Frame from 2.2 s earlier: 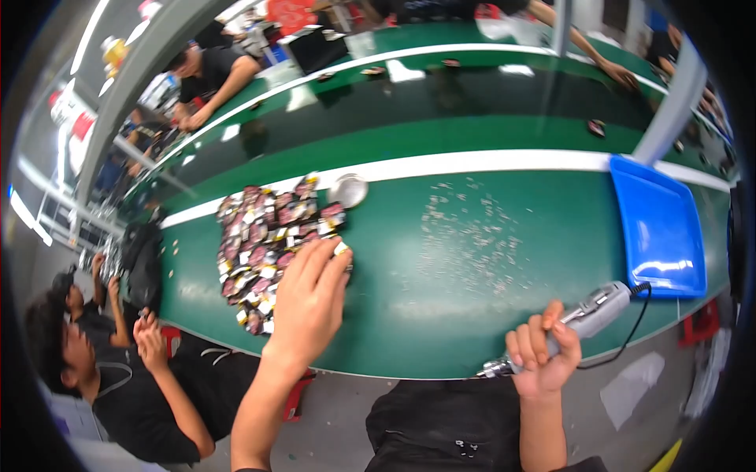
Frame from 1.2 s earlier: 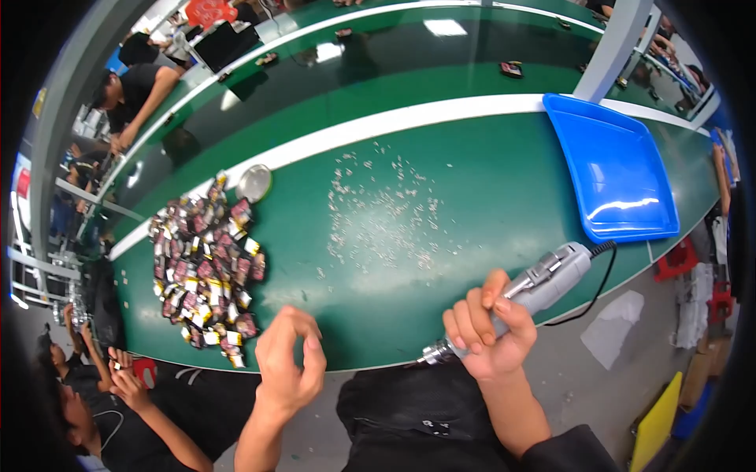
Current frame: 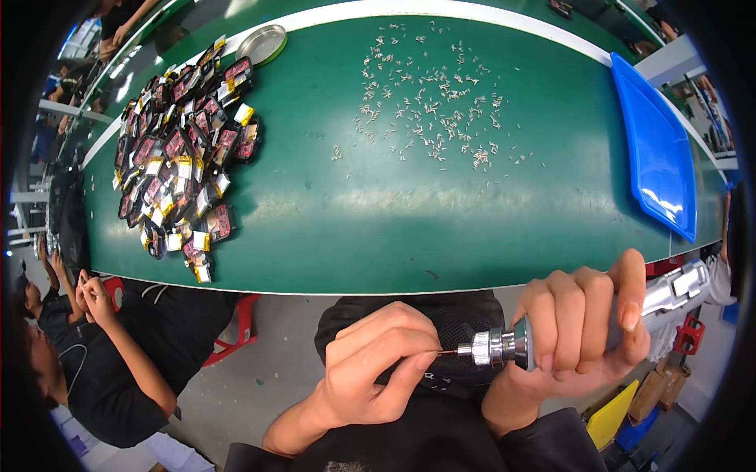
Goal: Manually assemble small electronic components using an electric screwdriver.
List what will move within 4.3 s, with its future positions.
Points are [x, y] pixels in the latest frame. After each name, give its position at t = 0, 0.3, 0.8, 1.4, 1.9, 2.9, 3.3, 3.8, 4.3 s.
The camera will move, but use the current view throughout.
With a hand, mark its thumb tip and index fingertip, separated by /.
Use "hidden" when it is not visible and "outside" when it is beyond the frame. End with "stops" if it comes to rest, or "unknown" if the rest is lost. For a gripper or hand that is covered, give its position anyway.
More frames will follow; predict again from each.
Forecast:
silver electric screwdriver: [597, 320] [615, 278] [600, 236] [611, 224] [571, 292] [522, 311] [575, 226] [552, 213] [544, 211]
black and pink component with battery: [560, 7] [560, 7] [560, 7] [549, 6] [390, 255] [413, 267] [418, 270] [419, 272] [421, 265]
left hand: [430, 346]/[430, 346] [393, 296]/[404, 259] [529, 13]/outside [538, 8]/outside [370, 294]/[382, 236] [390, 304]/[396, 260] [387, 301]/[398, 269] [391, 302]/[393, 265] [392, 306]/[395, 267]
right hand: [640, 321]/[627, 311] [653, 272]/[641, 268] [581, 233]/[567, 230] [593, 235]/[581, 238] [561, 295]/[551, 297] [471, 347]/[464, 330] [630, 211]/[573, 231] [583, 201]/[549, 221] [458, 191]/[494, 235]

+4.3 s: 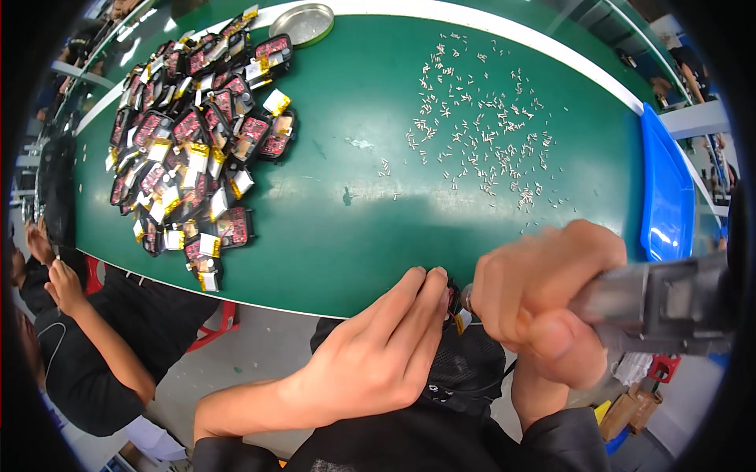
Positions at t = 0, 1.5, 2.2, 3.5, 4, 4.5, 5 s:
silver electric screwdriver: [614, 307] [607, 284] [593, 281] [594, 280] [596, 298] [593, 355] [602, 365]
black and pink component with battery: [454, 300] [254, 199] stops
left hand: [417, 336]/[426, 299] [354, 191]/[368, 166] [391, 207]/[393, 193] [419, 261]/[430, 244] [417, 361]/[419, 358] [432, 382]/[447, 383] [448, 372]/[442, 372]
right hand: [561, 283]/[558, 306] [597, 279]/[595, 273] [607, 263]/[600, 263] [610, 259]/[605, 264] [624, 282]/[618, 281] [649, 340]/[641, 339] [644, 362]/[635, 351]

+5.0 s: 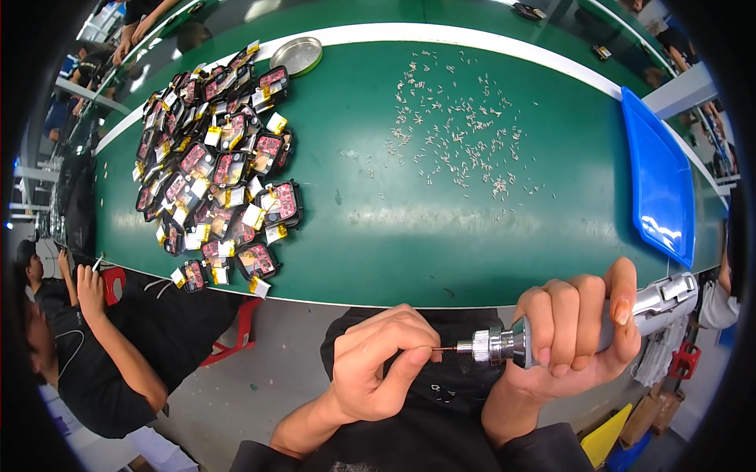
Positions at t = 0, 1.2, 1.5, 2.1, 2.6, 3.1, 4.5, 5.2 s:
silver electric screwdriver: [585, 324] [598, 254] [613, 231] [542, 277] [547, 310] [515, 325] [568, 236] [625, 257]
black and pink component with battery: [528, 11] [510, 7] [506, 31] [485, 123] [432, 276] [442, 280] [442, 281] hidden
left hand: [431, 345]/[429, 349] [512, 23]/[490, 2] [510, 20]/[507, 12] [509, 128]/[506, 88] [402, 305]/[418, 264] [417, 300]/[426, 278] [409, 312]/[423, 283] [234, 237]/[231, 194]
right hand: [632, 316]/[620, 307] [585, 253]/[567, 259] [596, 249]/[583, 253] [602, 237]/[592, 240] [552, 306]/[538, 312] [482, 327]/[471, 324] [546, 252]/[546, 259] [613, 265]/[599, 258]

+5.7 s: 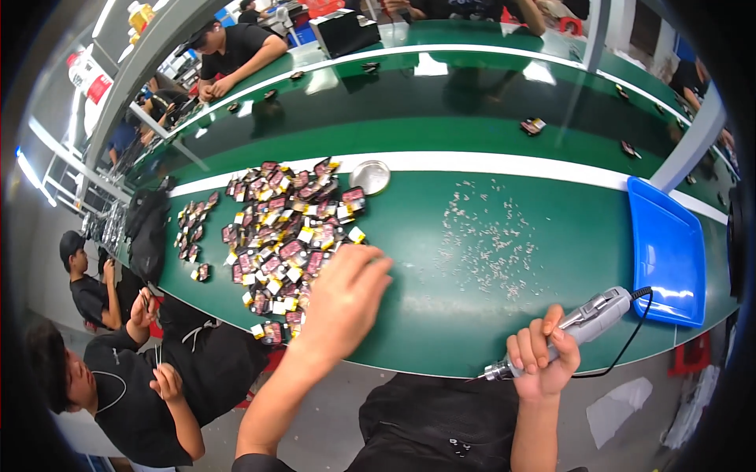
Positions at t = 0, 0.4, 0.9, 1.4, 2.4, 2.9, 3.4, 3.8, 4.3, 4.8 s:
silver electric screwdriver: [565, 332] [565, 336] [570, 338] [557, 346] [558, 380] [566, 370] [563, 345] [567, 333] [566, 347] [564, 360]
black and pink component with battery: [533, 126] [533, 126] [533, 126] [533, 126] [533, 126] [533, 126] [533, 126] [529, 167] [514, 242] [478, 344]
left hand: [374, 278]/[380, 259] [411, 279]/[419, 266] [423, 281]/[422, 270] [452, 367]/[450, 354] [448, 397]/[454, 404] [464, 387]/[464, 385] [473, 190]/[459, 192] [467, 133]/[451, 117] [468, 136]/[464, 127] [444, 367]/[455, 337]
right hand: [557, 331]/[549, 329] [560, 335]/[553, 333] [568, 326]/[564, 321] [568, 331]/[561, 324] [598, 365]/[587, 366] [597, 359]/[588, 359] [568, 334]/[559, 334] [555, 333]/[546, 333] [561, 322]/[554, 317] [569, 341]/[561, 337]

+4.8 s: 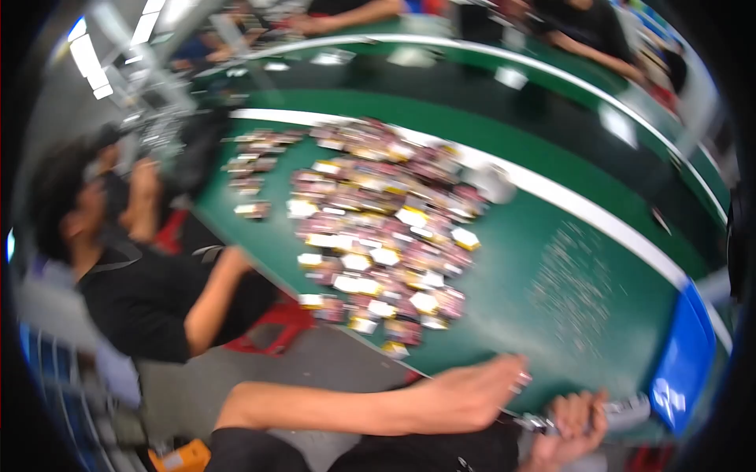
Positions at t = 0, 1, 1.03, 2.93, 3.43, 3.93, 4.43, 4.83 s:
silver electric screwdriver: [591, 418] [551, 429] [553, 428] [596, 393] [591, 387] [592, 388] [591, 395] [602, 422]
left hand: [491, 396]/[513, 371] [477, 408]/[496, 386] [475, 409]/[493, 386] [388, 270]/[396, 225] [453, 311]/[464, 296] [478, 311]/[493, 293] [509, 348]/[510, 341] [504, 411]/[500, 409]
right hand: [599, 402]/[596, 398] [524, 428]/[519, 423] [526, 430]/[520, 424] [621, 386]/[617, 381] [595, 381]/[589, 379] [594, 383]/[587, 382] [595, 383]/[587, 383] [619, 411]/[616, 406]

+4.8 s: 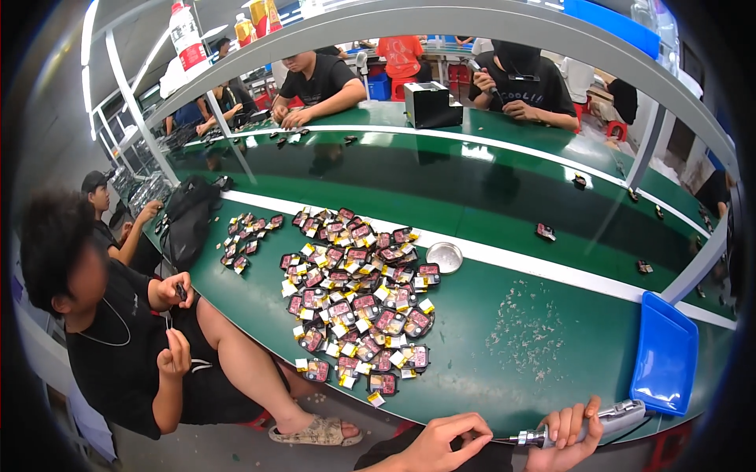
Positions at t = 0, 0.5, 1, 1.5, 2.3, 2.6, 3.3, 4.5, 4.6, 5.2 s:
silver electric screwdriver: [581, 426] [582, 431] [586, 433] [588, 427] [584, 434] [584, 435] [590, 433] hidden hidden [552, 444]
black and pink component with battery: [546, 232] [546, 232] [546, 232] [546, 232] [546, 232] [546, 232] [546, 232] hidden hidden [485, 422]
left hand: [487, 437]/[483, 436] [491, 441]/[489, 444] [498, 444]/[494, 443] [495, 441]/[500, 441] [497, 438]/[502, 446] [499, 437]/[507, 447] [514, 446]/[514, 445] [512, 328]/[516, 309] [512, 350]/[518, 328] [475, 432]/[488, 410]
right hand: [596, 414]/[590, 410] [597, 417]/[593, 414] [598, 420]/[593, 417] [606, 416]/[603, 413] [613, 421]/[606, 419] [612, 423]/[606, 422] [611, 416]/[607, 417] [574, 409]/[569, 405] [575, 411]/[570, 406] [555, 436]/[548, 436]

